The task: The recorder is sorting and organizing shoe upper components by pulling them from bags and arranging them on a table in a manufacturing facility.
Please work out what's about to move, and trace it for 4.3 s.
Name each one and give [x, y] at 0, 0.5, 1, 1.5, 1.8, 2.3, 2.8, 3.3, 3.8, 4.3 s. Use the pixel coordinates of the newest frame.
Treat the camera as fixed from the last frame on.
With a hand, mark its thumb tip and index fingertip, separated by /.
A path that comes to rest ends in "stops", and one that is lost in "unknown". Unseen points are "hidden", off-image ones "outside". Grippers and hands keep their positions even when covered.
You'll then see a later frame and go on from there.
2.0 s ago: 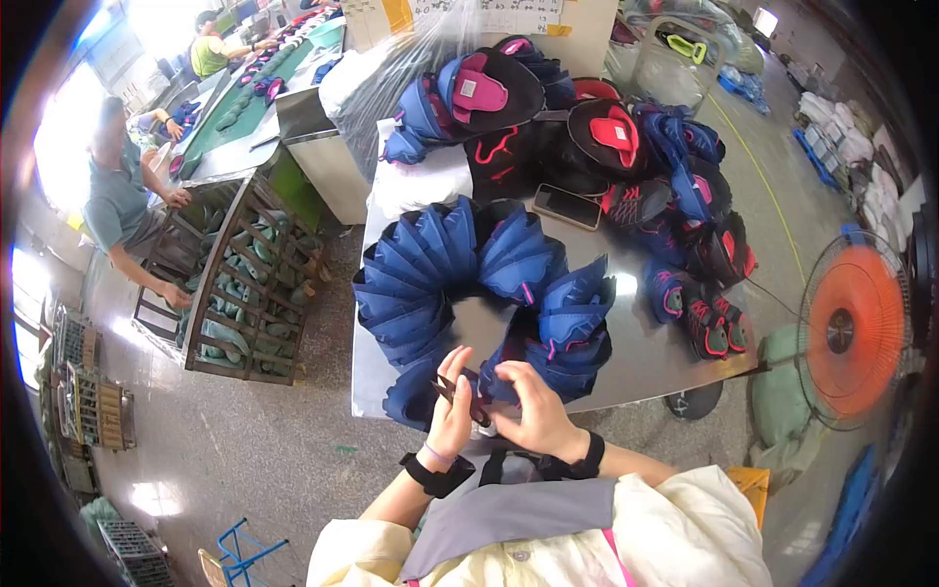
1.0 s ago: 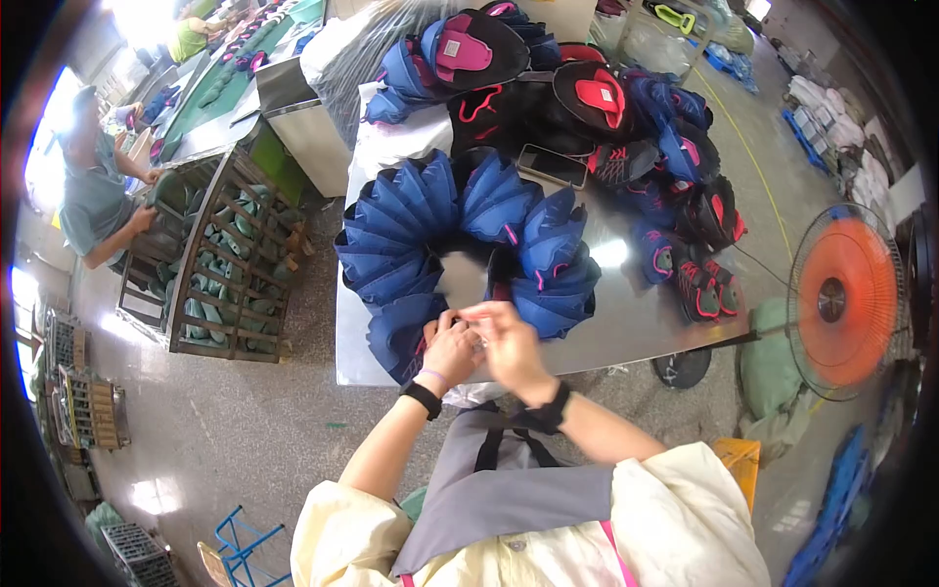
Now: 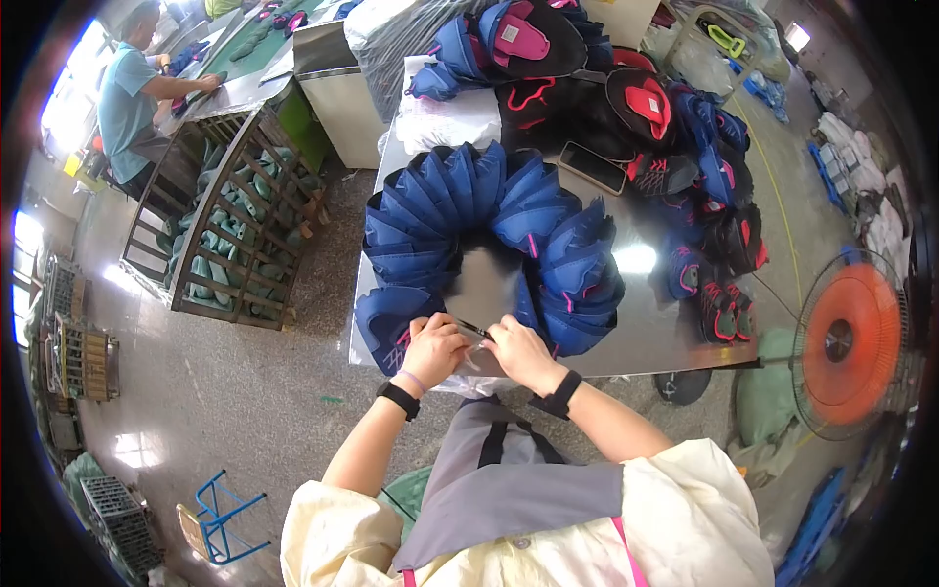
stack of navy shoe uppers: [415, 232] [414, 231] [413, 225] [426, 225] [425, 220] [425, 220] [412, 202] [390, 209] [385, 220] [413, 213]
stack of navy shoe uppers: [566, 249] [566, 249] [566, 249] [585, 234] [582, 235] [595, 234] [590, 233] [590, 233] [578, 185] [599, 217]
black thread snips: [472, 329] [605, 399] [483, 342] [632, 337] [636, 343] [727, 458] hidden hidden hidden hidden
white tie string: [472, 352] [539, 379] [450, 347] [600, 393] [570, 413] [657, 401] [625, 342] [616, 222] [599, 134] [563, 102]
left hand: [465, 352]/[467, 347] [476, 345]/[475, 345] [443, 355]/[442, 353] [488, 347]/[500, 334] [581, 350]/[613, 325] [619, 331]/[647, 313] [495, 190]/[509, 171] [462, 217]/[474, 176] [467, 212]/[481, 173] [442, 286]/[373, 226]
right hand: [489, 343]/[494, 339] [591, 404]/[593, 410] [503, 353]/[501, 343] [618, 340]/[610, 337] [623, 346]/[615, 348] [714, 462]/[713, 468] [694, 248]/[691, 255] [498, 215]/[496, 216] [619, 136]/[617, 122] [467, 176]/[491, 158]

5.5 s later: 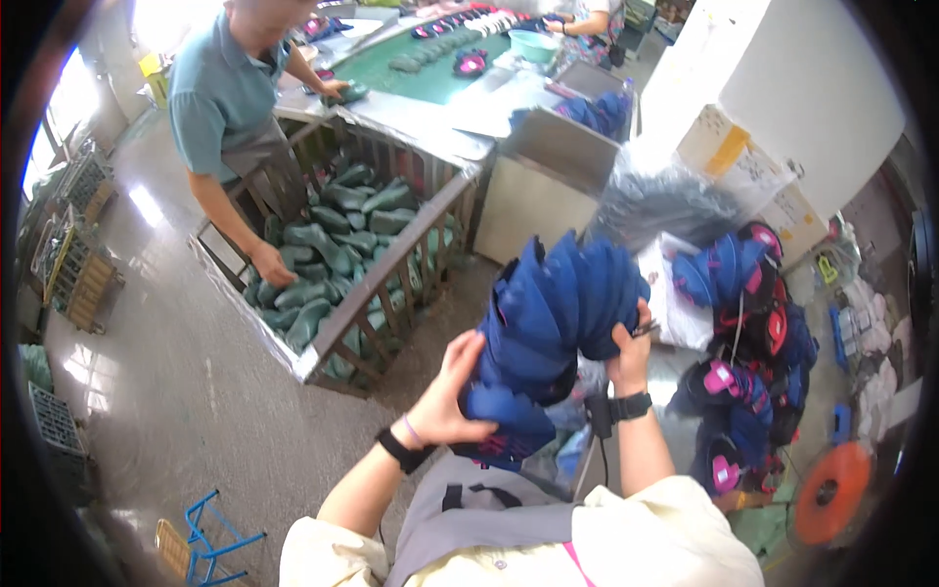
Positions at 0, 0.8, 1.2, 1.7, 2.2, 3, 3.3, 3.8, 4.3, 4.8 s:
stack of navy shoe uppers: [543, 316] [168, 345] [120, 302] [94, 254] [98, 228] [125, 180] [127, 157] [157, 111] [200, 68] [263, 23]
black thread snips: [643, 329] hidden hidden hidden hidden hidden hidden [173, 106] [210, 57] [270, 19]
left hand: [493, 427]/[487, 338] [181, 449]/[111, 416] [112, 367]/[93, 328] [65, 322]/[63, 321] [59, 286]/[60, 283] [98, 189]/[106, 185] [103, 172]/[109, 172] [139, 126]/[143, 127] [186, 95]/[189, 95] [252, 42]/[257, 45]
right hand: [614, 329]/[635, 299] [246, 313]/[249, 286] [183, 281]/[183, 273] [137, 247]/[135, 248] [130, 253]/[130, 252] [130, 203]/[127, 208] [145, 154]/[144, 157] [167, 108]/[173, 105] [206, 59]/[212, 55] [267, 20]/[274, 16]

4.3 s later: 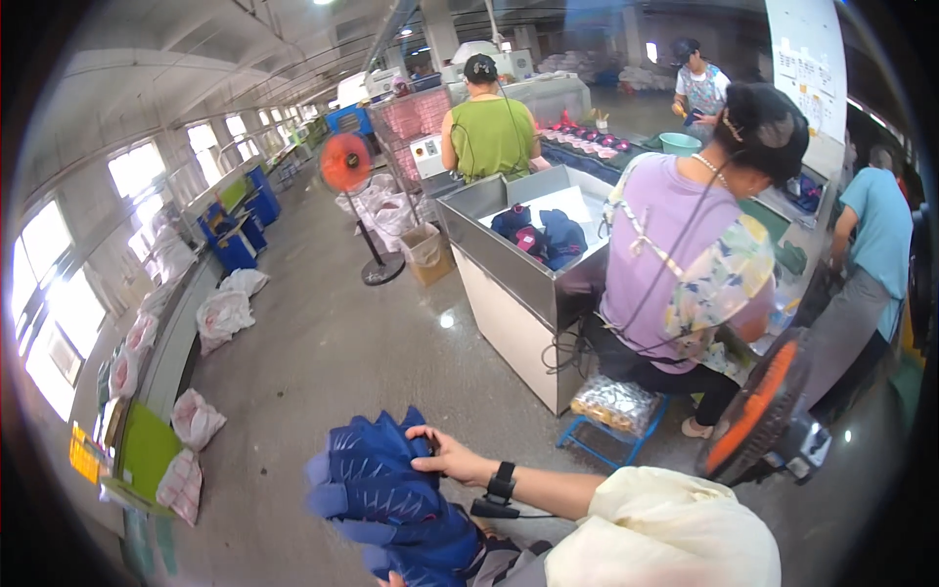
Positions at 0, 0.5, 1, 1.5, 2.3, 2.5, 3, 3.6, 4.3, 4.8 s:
stack of navy shoe uppers: [389, 496] [459, 263] [530, 193] [554, 194] [561, 219] stops
black thread snips: [425, 445] [511, 236] [558, 168] hidden hidden hidden hidden hidden hidden hidden
left hand: [408, 571]/[414, 563] [440, 329]/[449, 328] [523, 233]/[533, 226] [576, 248]/[579, 250] [504, 444]/[511, 453] [520, 503]/[528, 507] outside [808, 558]/[804, 554] [825, 447]/[815, 446] [838, 429]/[827, 428]
right hand: [414, 463]/[408, 437] [491, 243]/[499, 227] [551, 177]/[549, 165] [565, 178]/[559, 172] [490, 508]/[489, 508] [551, 570]/[543, 568] outside [804, 562]/[803, 562] [785, 307]/[777, 298] [785, 271]/[779, 260]

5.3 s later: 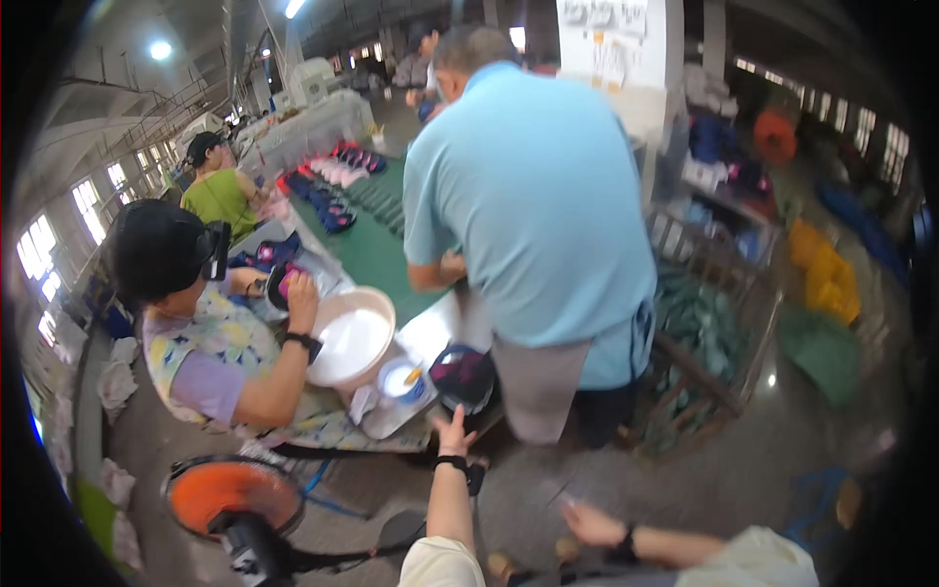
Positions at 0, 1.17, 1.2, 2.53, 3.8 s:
single navy and pink shoe upper: [462, 377] [415, 371] [405, 371] [763, 373] hidden
left hand: [461, 408]/[440, 414] [458, 344]/[451, 336] [455, 341]/[449, 332] [793, 370]/[792, 372] [670, 246]/[667, 247]
right hand: [566, 517]/[563, 513] [687, 566]/[688, 568] [674, 570]/[674, 573] [809, 491]/[808, 492] [801, 277]/[801, 282]

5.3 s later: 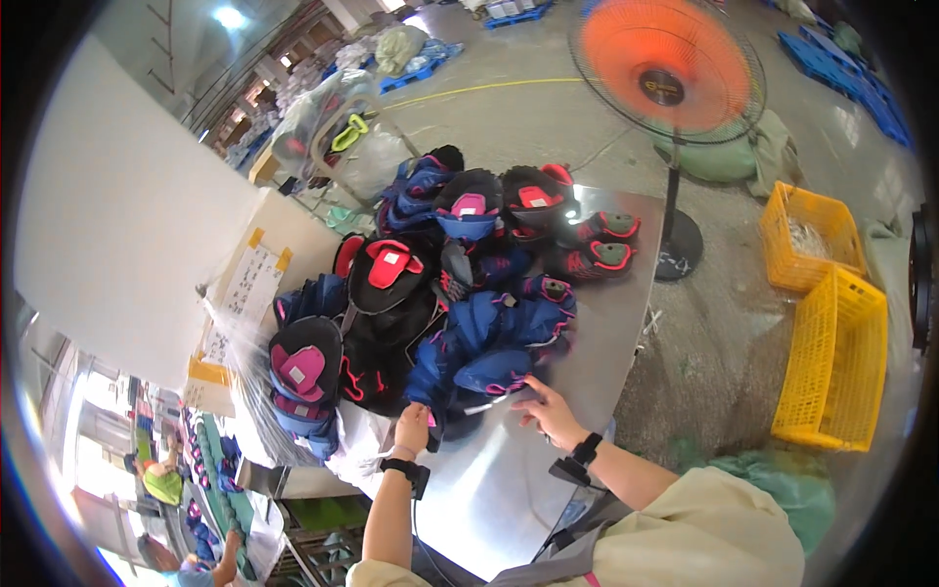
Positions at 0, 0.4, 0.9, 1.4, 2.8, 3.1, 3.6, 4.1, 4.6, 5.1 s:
stack of navy shoe uppers: [484, 335] [485, 342] outside [269, 563] [225, 437] [225, 437] hidden hidden hidden hidden
black thread snips: hidden hidden [404, 528] [252, 525] [329, 543] [416, 564] [590, 560] [728, 512] [792, 402] hidden
white tie string: [491, 401] [543, 384] [331, 542] [275, 576] [386, 511] outside [645, 585] [713, 513] [764, 426] [810, 360]
left hand: [424, 409]/[425, 412] [404, 412]/[413, 408] [273, 556]/[281, 553] [251, 583]/[258, 584] [342, 525]/[344, 516] outside outside [685, 487]/[690, 459] [755, 440]/[746, 456] [801, 378]/[805, 354]
right hand: [531, 407]/[529, 378] [550, 388]/[554, 385] [393, 520]/[394, 524] [249, 528]/[259, 534] [331, 550]/[330, 549] outside outside [720, 511]/[725, 510] [784, 399]/[776, 402] [807, 370]/[803, 369]

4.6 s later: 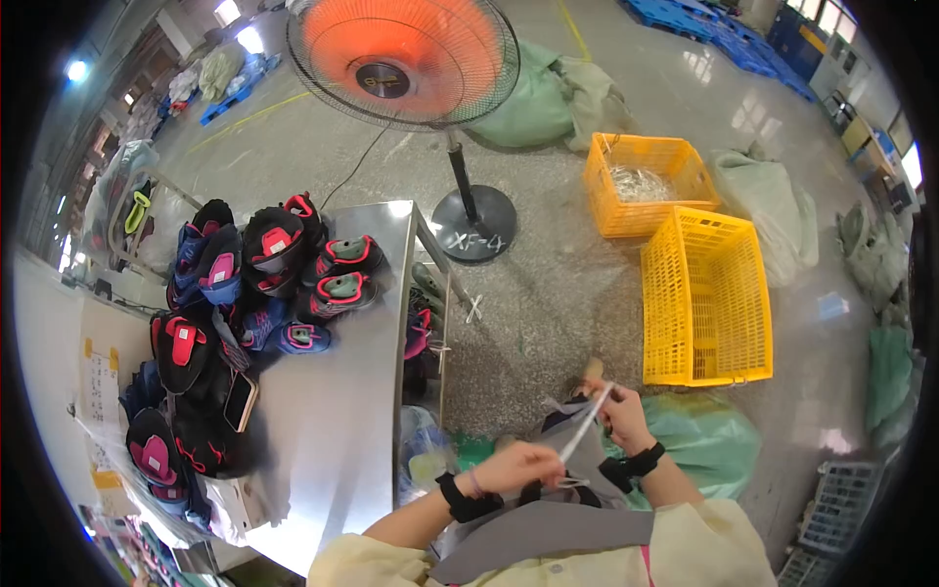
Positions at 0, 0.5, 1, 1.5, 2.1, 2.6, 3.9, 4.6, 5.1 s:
black thread snips: [613, 395] hidden hidden hidden hidden hidden [769, 583] hidden hidden
white tie string: [584, 426] [638, 335] [642, 292] [663, 129] hidden hidden hidden hidden hidden
green woven sack: [697, 445] [697, 445] [697, 445] [697, 445] [697, 445] [697, 445] [696, 506] [717, 458] [682, 468]
left hand: [554, 460]/[551, 474] [627, 359]/[631, 329] [615, 304]/[612, 306] [591, 314]/[589, 296] [547, 401]/[548, 400] [471, 491]/[471, 480] [687, 484]/[685, 481] [746, 474]/[757, 458] [662, 532]/[661, 529]
right hand: [601, 395]/[592, 398] [633, 349]/[630, 347] [651, 299]/[648, 301] [690, 240]/[687, 245] [600, 558]/[598, 554] [663, 498]/[676, 487] [760, 583]/[760, 586] [723, 507]/[722, 495] [692, 533]/[692, 528]

